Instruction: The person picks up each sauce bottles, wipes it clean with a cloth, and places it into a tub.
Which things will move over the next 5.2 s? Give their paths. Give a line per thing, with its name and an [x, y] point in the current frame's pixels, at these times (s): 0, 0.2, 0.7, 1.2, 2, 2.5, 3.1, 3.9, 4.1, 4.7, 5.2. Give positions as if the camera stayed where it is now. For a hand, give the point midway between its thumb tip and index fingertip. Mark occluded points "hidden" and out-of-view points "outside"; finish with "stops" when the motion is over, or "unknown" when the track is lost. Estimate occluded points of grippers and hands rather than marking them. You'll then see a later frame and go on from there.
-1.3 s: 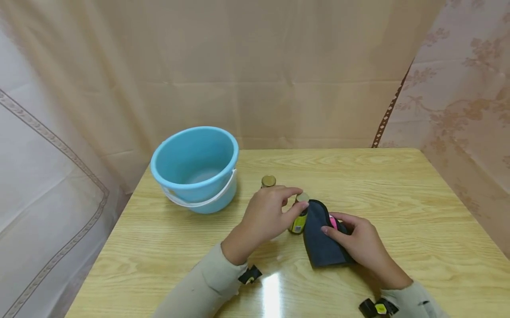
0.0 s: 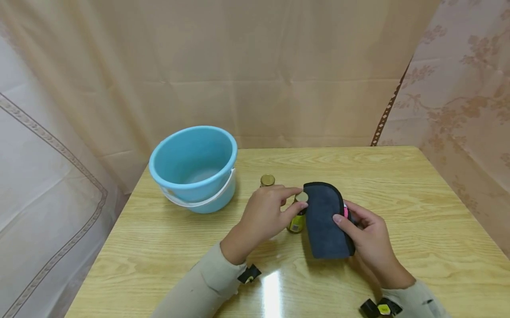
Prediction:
dark gray cleaning cloth: [327, 221] [325, 222] [323, 227] [322, 231] [322, 229] [327, 222] [324, 225] [322, 233] [322, 233] [323, 229] [326, 223]
right hand: [337, 209] [334, 210] [326, 215] [325, 217] [327, 214] [336, 210] [329, 212] [325, 218] [325, 218] [329, 213] [335, 210]

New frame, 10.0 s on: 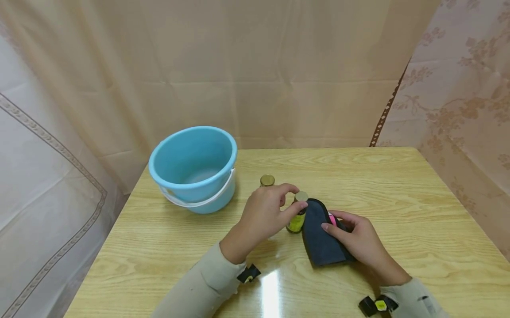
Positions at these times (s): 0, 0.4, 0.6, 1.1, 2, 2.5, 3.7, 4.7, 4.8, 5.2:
dark gray cleaning cloth: [322, 233] [323, 226] [326, 222] [327, 222] [323, 227] [322, 232] [328, 221] [322, 231] stops
right hand: [324, 218] [331, 211] [336, 209] [336, 210] [325, 216] [325, 217] [334, 210] [324, 218] stops

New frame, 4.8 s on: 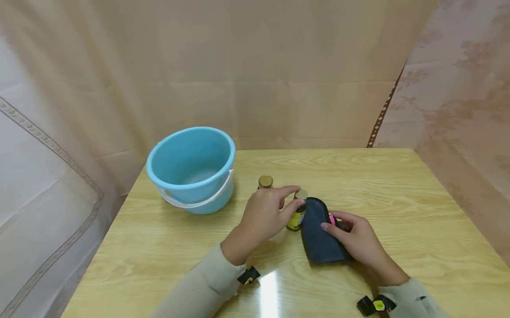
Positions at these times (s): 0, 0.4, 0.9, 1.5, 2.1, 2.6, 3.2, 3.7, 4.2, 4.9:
dark gray cleaning cloth: [321, 231] [321, 232] [320, 229] [324, 221] [320, 226] [319, 231] [319, 232] [322, 225] [324, 220] [320, 226]
right hand: [322, 218] [324, 218] [326, 214] [332, 210] [325, 214] [321, 218] [322, 218] [330, 211] [332, 210] [325, 214]

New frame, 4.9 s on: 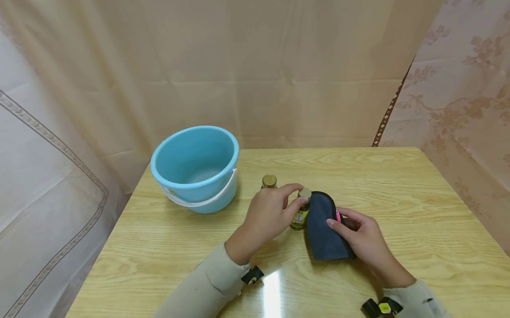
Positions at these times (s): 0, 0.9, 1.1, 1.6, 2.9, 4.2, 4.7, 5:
dark gray cleaning cloth: [325, 226] [326, 231] [325, 229] [331, 220] [328, 226] [333, 221] stops
sauce bottle with yellow label: [300, 212] [301, 211] [301, 211] [301, 211] [308, 210] [311, 200] [314, 185] [313, 192]
left hand: [306, 193] [309, 195] [309, 194] [308, 195] [316, 192] [318, 189] [319, 183] [292, 175]
right hand: [330, 214] [329, 216] [330, 213] [341, 208] [333, 212] [339, 207] stops

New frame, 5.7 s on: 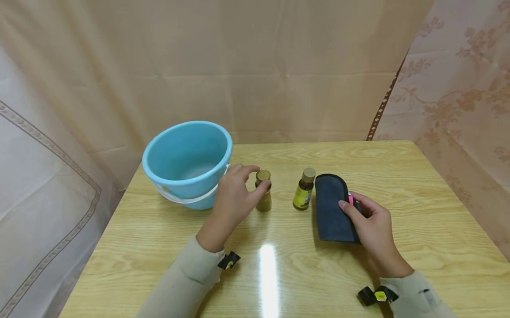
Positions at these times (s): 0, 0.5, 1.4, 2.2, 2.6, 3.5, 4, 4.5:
dark gray cleaning cloth: [334, 208] [334, 209] [339, 205] [310, 228] [307, 229] [304, 238] stops
brown sauce bottle with gold cap: [264, 192] [265, 193] [278, 212] [278, 217] stops
left hand: [266, 177] [268, 179] [283, 198] stops
right hand: [344, 197] [343, 197] [350, 195] [323, 216] [317, 217] [308, 224] stops

